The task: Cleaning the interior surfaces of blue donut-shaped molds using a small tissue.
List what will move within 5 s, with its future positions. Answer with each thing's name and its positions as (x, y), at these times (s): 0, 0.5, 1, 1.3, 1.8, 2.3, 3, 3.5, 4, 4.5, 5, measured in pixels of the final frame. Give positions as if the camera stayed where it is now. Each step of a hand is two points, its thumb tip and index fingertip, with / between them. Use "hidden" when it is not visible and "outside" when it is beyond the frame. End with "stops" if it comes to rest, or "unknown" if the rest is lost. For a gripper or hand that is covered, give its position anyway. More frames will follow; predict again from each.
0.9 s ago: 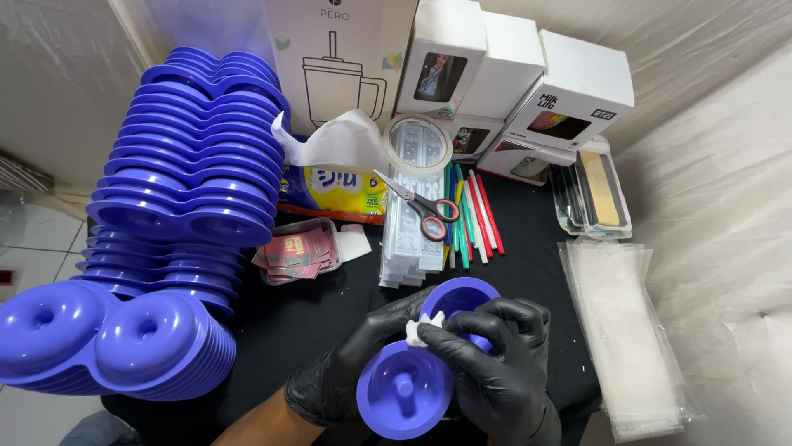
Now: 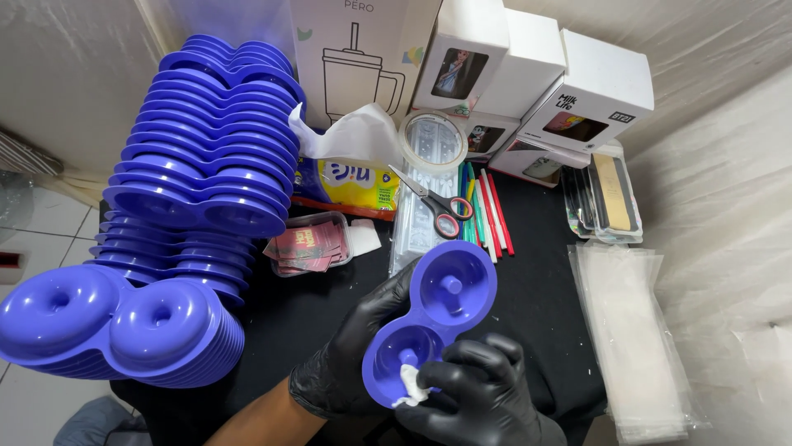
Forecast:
blue double donut mold: (432, 323) (429, 310) (411, 284) (414, 282) (405, 258) (422, 258) (420, 258) (408, 253) (429, 277) stops
small crumpled white tissue: (412, 387) (450, 303) (448, 313) (460, 311) (468, 276) (468, 276) (451, 280) (402, 326) (408, 330) (437, 339) (414, 304)
left hand: (418, 272)/(451, 276) (404, 275)/(420, 254) (372, 250)/(402, 261) (381, 266)/(405, 255) (398, 291)/(387, 260) (416, 316)/(395, 260) (379, 251)/(414, 244) (376, 251)/(405, 249) (415, 268)/(450, 242) (414, 267)/(454, 245) (415, 271)/(447, 254)
right hand: (404, 398)/(424, 386) (472, 313)/(461, 301) (460, 329)/(460, 305) (446, 331)/(458, 299) (455, 284)/(468, 265) (476, 282)/(475, 264) (465, 288)/(462, 267) (409, 342)/(406, 319) (429, 323)/(410, 303) (426, 334)/(424, 329) (435, 322)/(420, 291)

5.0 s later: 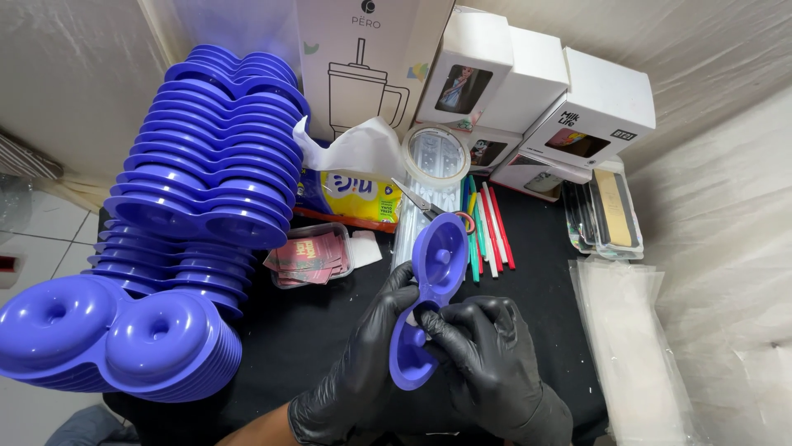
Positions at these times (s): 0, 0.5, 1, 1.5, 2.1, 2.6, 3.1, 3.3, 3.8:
blue double donut mold: (428, 301) (431, 301) (434, 309) (432, 304) (436, 310) stops
small crumpled white tissue: (415, 322) (442, 338) (415, 357) (424, 323) (433, 359) (456, 325) (414, 349) (418, 355) (463, 320)
left hand: (416, 289)/(448, 272) (414, 291)/(449, 280) (425, 297)/(439, 317) (414, 293)/(447, 296) (421, 297)/(442, 302) (426, 299)/(460, 285) (427, 296)/(462, 283) (423, 299)/(443, 321) (408, 311)/(445, 292)
right hand: (436, 341)/(421, 309) (451, 346)/(446, 328) (412, 366)/(428, 337) (441, 333)/(442, 316) (430, 381)/(426, 333) (466, 329)/(481, 305) (412, 351)/(423, 330) (417, 361)/(403, 354) (476, 316)/(484, 305)

